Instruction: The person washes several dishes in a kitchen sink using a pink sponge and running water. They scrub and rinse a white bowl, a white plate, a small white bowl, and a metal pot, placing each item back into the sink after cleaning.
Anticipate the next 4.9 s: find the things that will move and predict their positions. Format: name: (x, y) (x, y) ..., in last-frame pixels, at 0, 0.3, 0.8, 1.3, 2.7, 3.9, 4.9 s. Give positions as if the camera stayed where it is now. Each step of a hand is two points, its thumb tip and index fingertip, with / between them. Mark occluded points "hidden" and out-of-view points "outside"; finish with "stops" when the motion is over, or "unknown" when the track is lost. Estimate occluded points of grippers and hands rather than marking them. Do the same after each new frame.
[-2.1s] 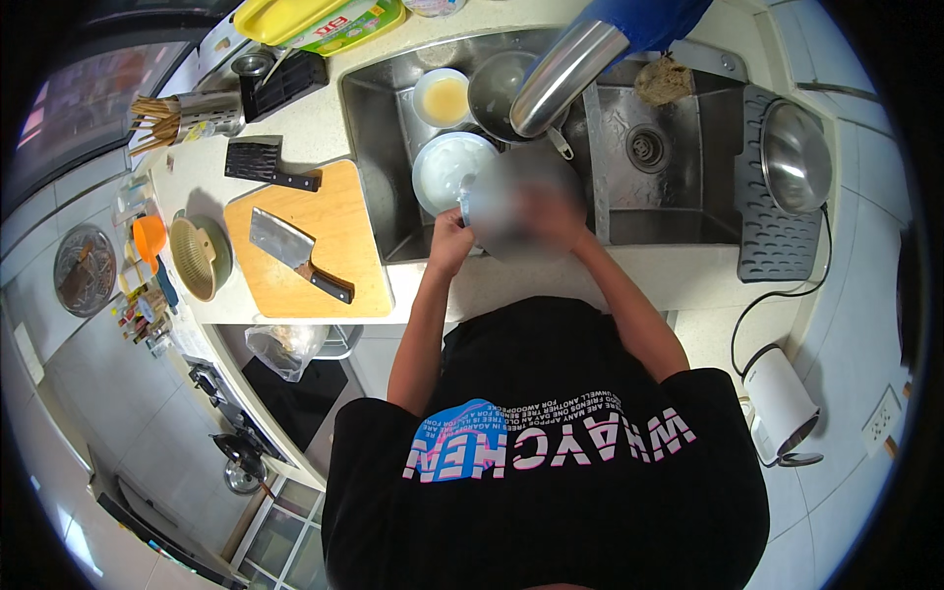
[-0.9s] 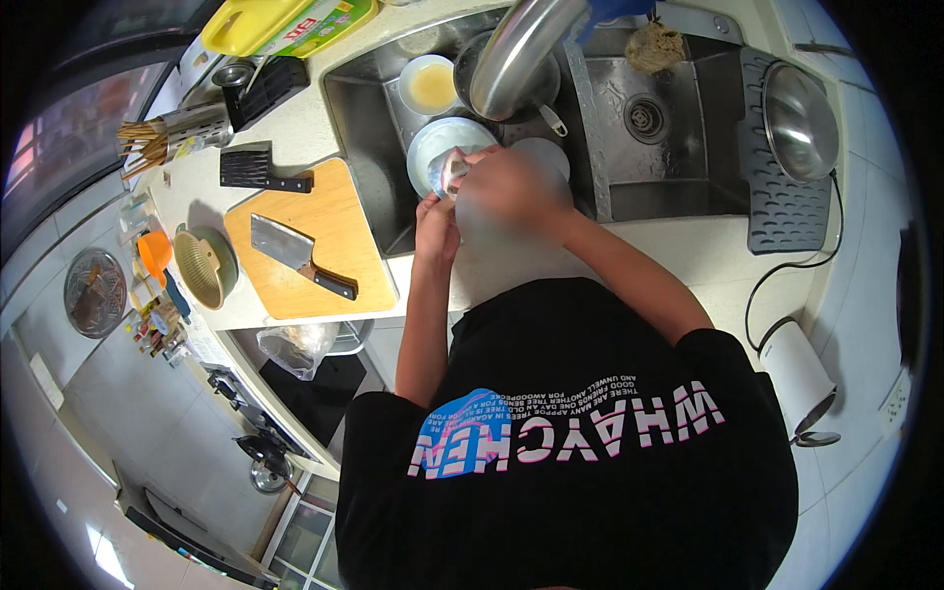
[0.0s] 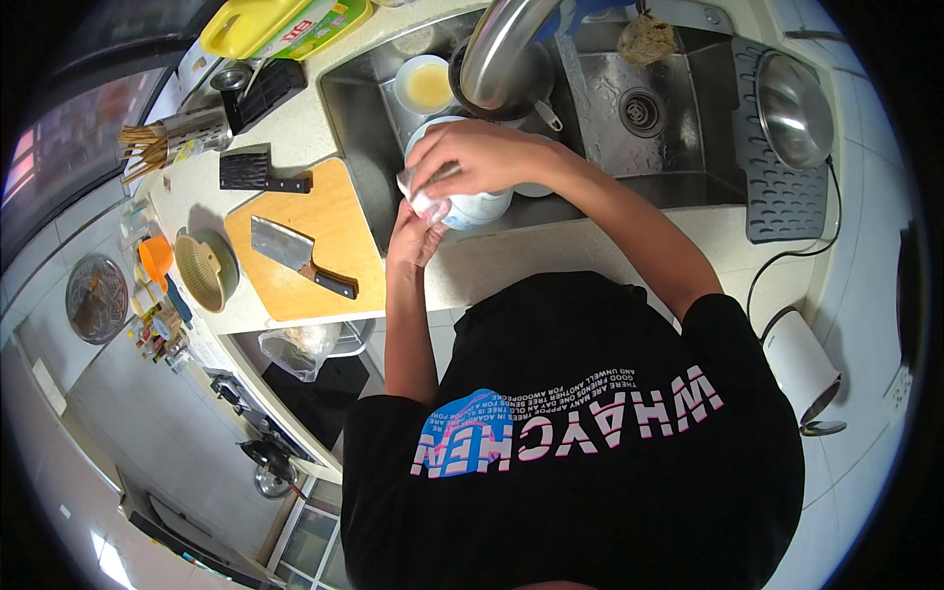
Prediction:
pink sponge: (425, 198) (488, 146) (460, 126) (422, 196) (494, 200) (636, 187) (571, 199)
white bowl with blue pattern: (469, 195) (434, 181) (416, 172) (407, 195) (431, 205) (532, 165) (528, 171)
left hand: (439, 200)/(438, 182) (384, 224)/(394, 181) (364, 213)/(374, 172) (372, 225)/(384, 188) (392, 223)/(405, 204) (533, 164)/(522, 168) (412, 90)/(414, 64)
right hand: (433, 196)/(417, 184) (477, 135)/(468, 126) (474, 141)/(469, 115) (438, 216)/(426, 210) (510, 198)/(497, 183) (642, 174)/(633, 165) (577, 190)/(565, 177)

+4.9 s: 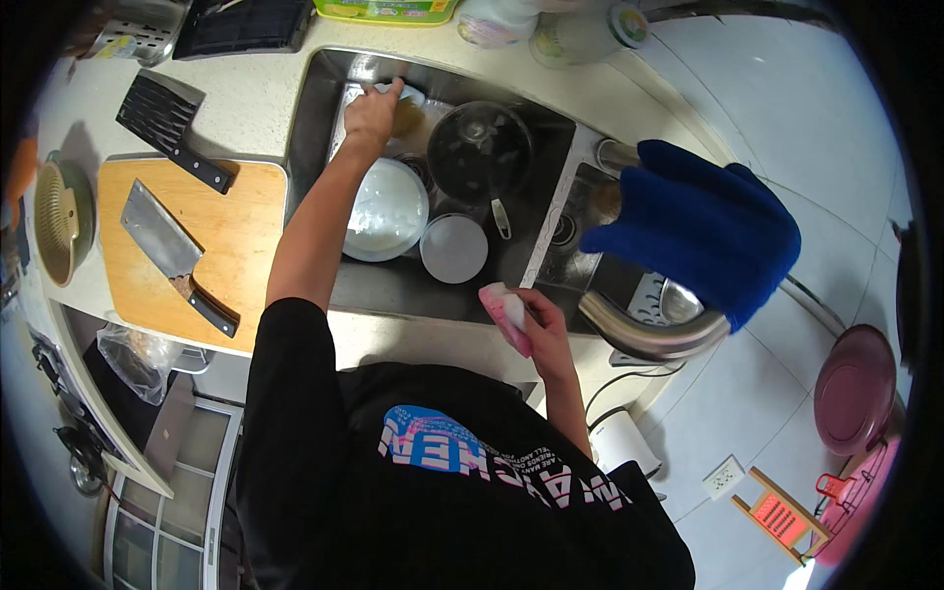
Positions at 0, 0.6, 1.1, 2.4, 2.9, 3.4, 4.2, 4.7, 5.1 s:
pink sponge: (506, 316) (493, 309) (412, 177) (390, 234) hidden hidden (400, 265) (428, 241) (420, 220)
small white bowl: (398, 109) (392, 126) (443, 230) (438, 242) (448, 247) (436, 251) (432, 282) (389, 255) (401, 277)
left hand: (378, 107)/(396, 80) (355, 122)/(374, 63) (369, 188)/(397, 176) (380, 187)/(401, 190) (402, 198)/(411, 184) (393, 198)/(412, 190) (382, 216)/(428, 202) (350, 227)/(358, 203) (370, 237)/(369, 209)
right hand: (516, 312)/(507, 293) (500, 306)/(497, 280) (405, 200)/(411, 180) (408, 250)/(397, 238) (438, 250)/(437, 244) (438, 234)/(436, 228) (416, 270)/(416, 267) (440, 265)/(438, 248) (424, 249)/(422, 239)

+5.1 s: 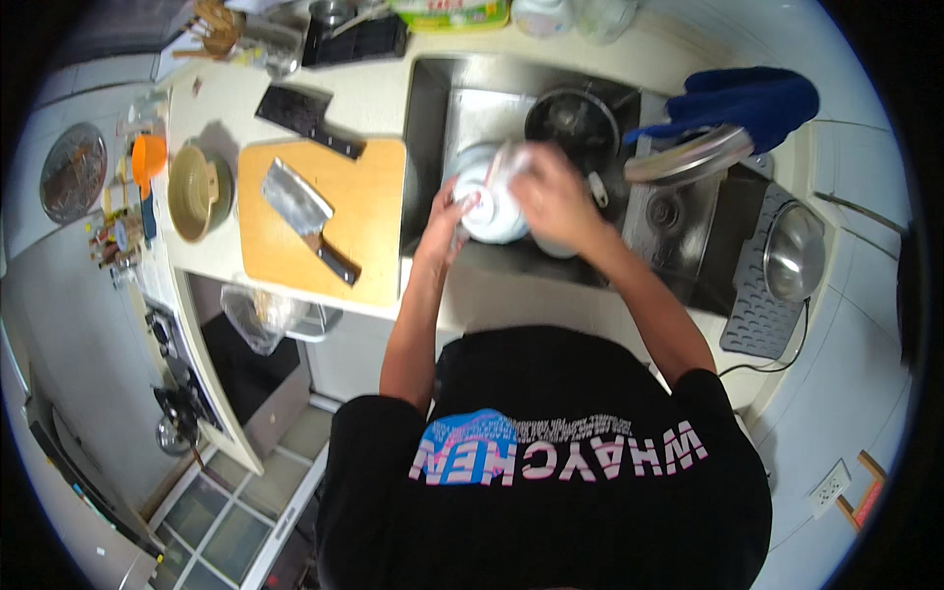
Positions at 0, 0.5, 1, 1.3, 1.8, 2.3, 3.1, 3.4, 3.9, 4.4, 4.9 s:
pink sponge: (509, 165) (485, 171) (531, 150) (540, 177) (515, 173) (527, 165) (483, 192) (548, 236) (628, 293) (620, 275) (612, 275)
small white bowl: (491, 199) (494, 170) (503, 178) (491, 182) (496, 210) (486, 187) (489, 190) (492, 205) (565, 222) stops
left hand: (475, 194)/(475, 178) (506, 195)/(480, 149) (502, 197)/(477, 157) (485, 191)/(462, 169) (483, 218)/(477, 183) (468, 188)/(470, 174) (503, 220)/(483, 191) (500, 235)/(466, 204) (542, 250)/(562, 233) (531, 242)/(541, 238) (544, 254)/(539, 253)
right hand: (516, 190)/(513, 182) (498, 192)/(493, 183) (530, 159)/(532, 150) (549, 164)/(534, 154) (510, 160)/(504, 153) (526, 171)/(525, 157) (496, 185)/(487, 174) (554, 255)/(553, 238) (630, 300)/(632, 291) (625, 281)/(626, 269) (616, 280)/(619, 268)

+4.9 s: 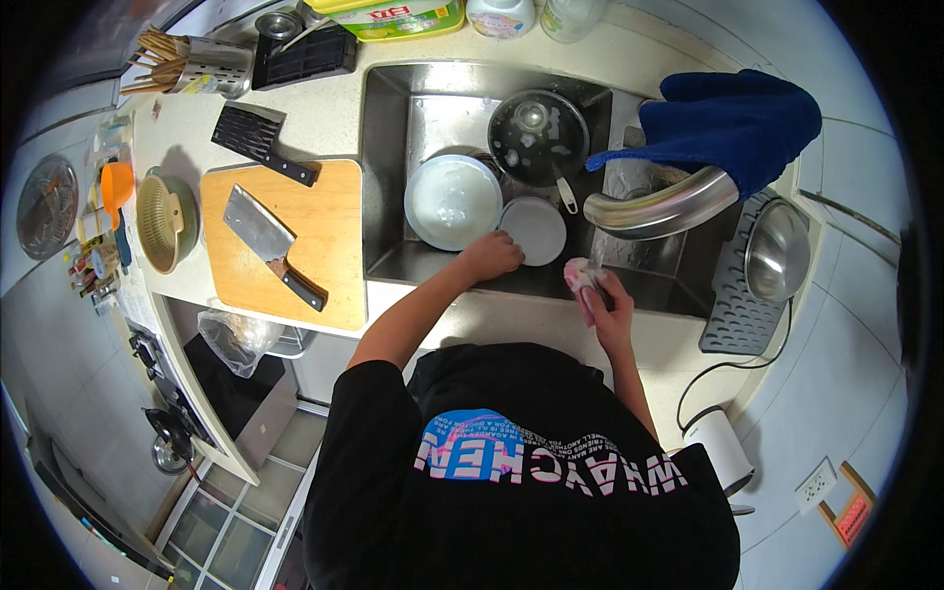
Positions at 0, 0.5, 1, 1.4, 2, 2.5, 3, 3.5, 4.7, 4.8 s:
pink sponge: (583, 286) (586, 284) (584, 281) (582, 278) (585, 274) (511, 240) (389, 214) (408, 213) (476, 184) (437, 172)
white deep plate: (453, 202) (453, 202) (456, 202) (457, 203) (451, 204) (424, 200) (445, 214) (454, 211) (432, 220) (448, 214)
left hand: (513, 262)/(509, 261) (484, 190)/(479, 171) (437, 177)/(439, 159) (443, 178)/(443, 166) (413, 196)/(412, 190) (387, 197)/(387, 176) (380, 218)/(384, 198) (388, 207)/(412, 197) (373, 205)/(400, 194) (390, 198)/(415, 186)
right hand: (586, 291)/(589, 279) (590, 288)/(591, 278) (588, 290)/(589, 275) (587, 285)/(587, 268) (591, 277)/(592, 265) (512, 238)/(516, 218) (403, 222)/(396, 210) (420, 230)/(410, 219) (486, 209)/(470, 194) (457, 197)/(436, 187)

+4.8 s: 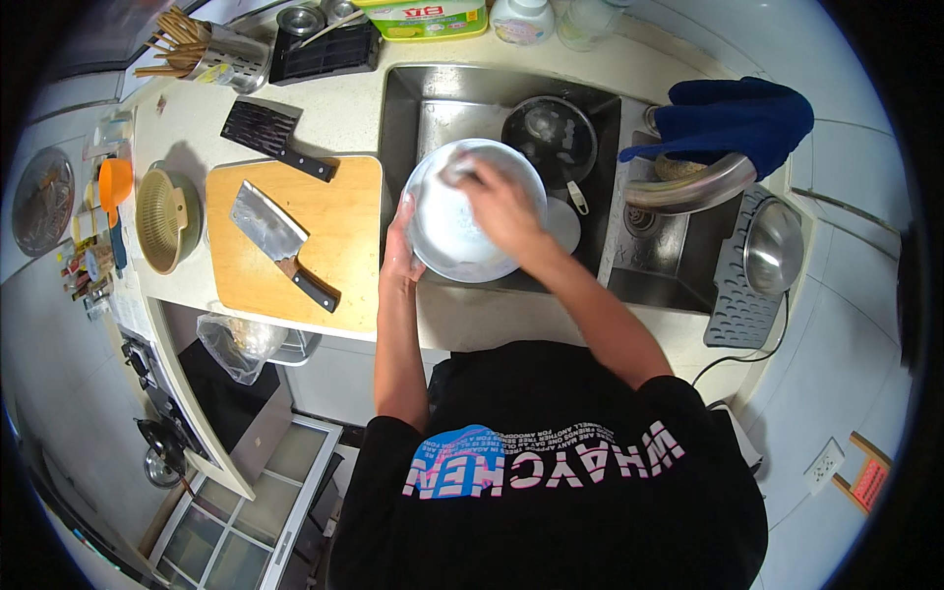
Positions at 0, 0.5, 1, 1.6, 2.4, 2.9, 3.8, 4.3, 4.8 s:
pink sponge: (457, 171) (467, 173) (494, 208) (497, 182) (433, 228) (416, 216) (413, 286) (432, 292) (477, 249)
white deep plate: (474, 209) (481, 203) (452, 191) (449, 189) (452, 202) (465, 195) (425, 233) (413, 262) (470, 232)
left hand: (409, 196)/(431, 186) (422, 185)/(435, 169) (392, 191)/(399, 171) (398, 195)/(397, 172) (391, 218)/(414, 200) (384, 214)/(420, 188) (446, 210)/(502, 213) (418, 215)/(478, 207) (424, 249)/(426, 226)
right hand: (476, 196)/(456, 186) (488, 198)/(474, 194) (515, 228)/(493, 226) (508, 213)/(491, 207) (460, 245)/(438, 244) (431, 241)/(420, 228) (439, 303)/(423, 305) (454, 304)/(436, 299) (519, 235)/(495, 226)

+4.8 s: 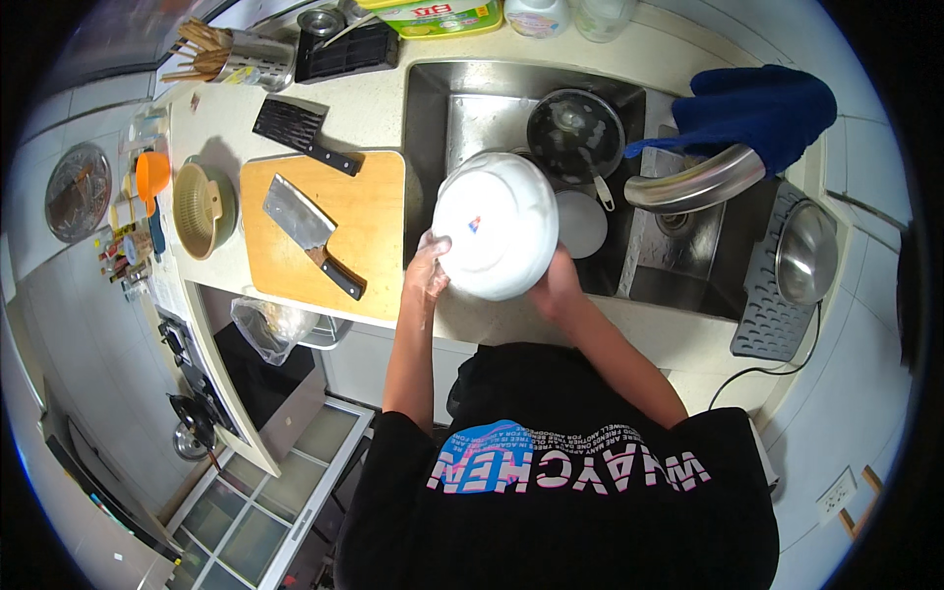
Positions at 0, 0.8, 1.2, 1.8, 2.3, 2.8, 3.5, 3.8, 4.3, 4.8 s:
pink sponge: (497, 243) (562, 187) (494, 198) (475, 207) (469, 164) (470, 248) (458, 233) (474, 188) (499, 166) (471, 189)
white deep plate: (494, 226) (477, 206) (479, 213) (471, 206) (482, 206) (494, 201) (497, 199) (492, 203) stops
left hand: (447, 242)/(453, 219) (459, 226)/(442, 193) (470, 228)/(454, 199) (473, 222)/(456, 196) (451, 191)/(465, 189) (463, 186)/(470, 189) (479, 174)/(481, 176) (477, 168)/(479, 168) (487, 217)/(472, 178) (480, 218)/(475, 200)
right hand: (541, 230)/(518, 220) (565, 192)/(570, 172) (499, 214)/(492, 199) (479, 202)/(482, 190) (479, 165)/(471, 155) (491, 261)/(483, 259) (482, 243)/(472, 239) (482, 217)/(472, 211) (498, 180)/(496, 169) (501, 179)/(497, 167)

